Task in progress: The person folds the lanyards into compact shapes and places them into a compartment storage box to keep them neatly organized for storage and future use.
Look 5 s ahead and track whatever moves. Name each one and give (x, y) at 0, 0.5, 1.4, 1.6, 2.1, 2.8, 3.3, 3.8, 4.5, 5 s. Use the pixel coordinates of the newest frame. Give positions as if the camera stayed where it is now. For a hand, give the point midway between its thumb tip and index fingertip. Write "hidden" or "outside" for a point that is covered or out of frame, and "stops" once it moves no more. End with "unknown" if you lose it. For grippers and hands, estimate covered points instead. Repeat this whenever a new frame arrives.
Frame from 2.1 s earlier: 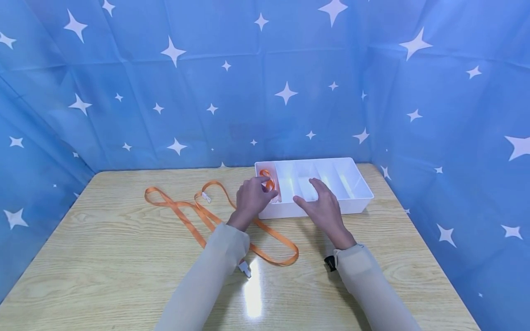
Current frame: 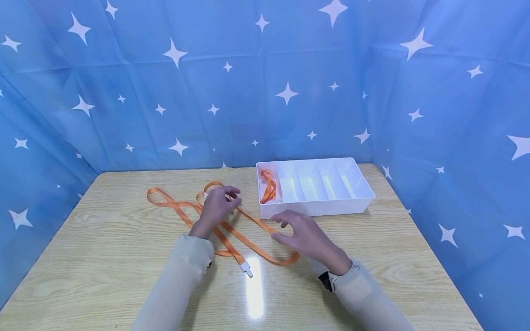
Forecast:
orange lanyard with white clip: (248, 226) (248, 226) (248, 226) (248, 226) (245, 229) (243, 228) (243, 229) (242, 229) (245, 216) (248, 205)
left hand: (247, 196) (248, 202) (247, 210) (248, 212) (250, 220) (247, 228) (245, 229) (248, 230) (246, 218) (247, 210)
right hand: (278, 228) (276, 236) (268, 250) (270, 251) (276, 249) (281, 246) (281, 241) (279, 236) (282, 222) (289, 210)

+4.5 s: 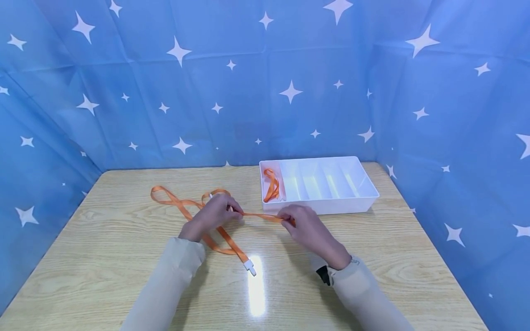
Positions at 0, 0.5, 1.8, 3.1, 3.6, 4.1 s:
orange lanyard with white clip: (249, 214) (253, 203) (264, 201) (269, 184) (272, 188) (273, 190)
left hand: (249, 217) (250, 208) (264, 206) (275, 186) (283, 183) (287, 183)
right hand: (285, 221) (293, 209) (319, 183) (298, 203) (291, 214) (291, 208)

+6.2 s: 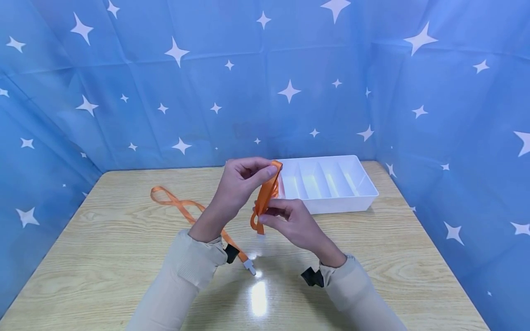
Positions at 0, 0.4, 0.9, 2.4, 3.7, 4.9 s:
orange lanyard with white clip: (265, 196) (265, 197) (264, 196) (266, 197) (279, 202) (291, 194)
left hand: (284, 170) (284, 169) (283, 169) (260, 153) (274, 182) (295, 207)
right hand: (264, 215) (263, 212) (261, 212) (270, 216) (283, 206) (298, 188)

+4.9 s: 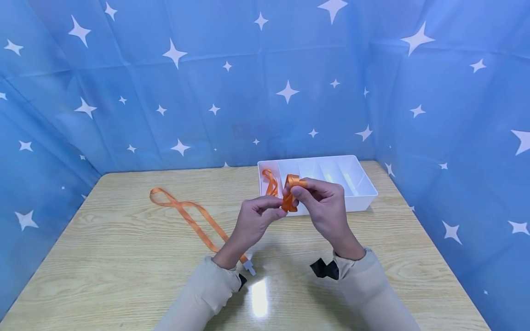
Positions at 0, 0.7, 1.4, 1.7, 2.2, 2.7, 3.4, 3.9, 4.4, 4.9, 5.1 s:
orange lanyard with white clip: (290, 194) (291, 192) (290, 194) (289, 194) (287, 186) (284, 185) (278, 187) (275, 190) (277, 192) stops
left hand: (294, 207) (298, 211) (294, 213) (294, 211) (290, 204) (286, 199) (283, 196) (282, 193) (282, 192) (280, 193) (285, 198)
right hand: (296, 189) (297, 188) (296, 188) (298, 187) (297, 182) (294, 185) (280, 201) (273, 213) (275, 218) stops

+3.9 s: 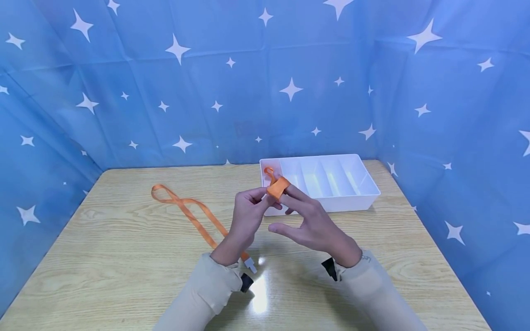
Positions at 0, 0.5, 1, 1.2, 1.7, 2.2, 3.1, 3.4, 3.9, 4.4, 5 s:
orange lanyard with white clip: (278, 188) (279, 191) (280, 193) (279, 194) (279, 195) (280, 196) (282, 197) (282, 199) (282, 200) (281, 194) (281, 191)
left hand: (285, 192) (285, 191) (283, 191) (287, 197) (287, 196) (287, 196) (288, 199) (291, 201) (290, 200) (287, 196) (286, 192)
right hand: (276, 212) (277, 217) (277, 219) (276, 220) (285, 216) (285, 211) (292, 202) (292, 199) (292, 194) (295, 191) (292, 186)

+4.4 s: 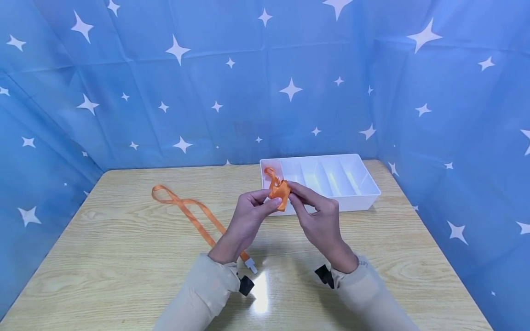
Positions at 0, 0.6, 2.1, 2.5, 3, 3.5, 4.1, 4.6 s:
orange lanyard with white clip: (281, 194) (281, 191) (287, 194) (295, 190) (300, 186) (303, 181) (299, 179) (295, 183)
left hand: (287, 196) (286, 192) (293, 198) (280, 189) (270, 187) stops
right hand: (295, 191) (292, 186) (291, 192) (298, 187) (303, 182) (307, 178) (303, 179) (300, 182)

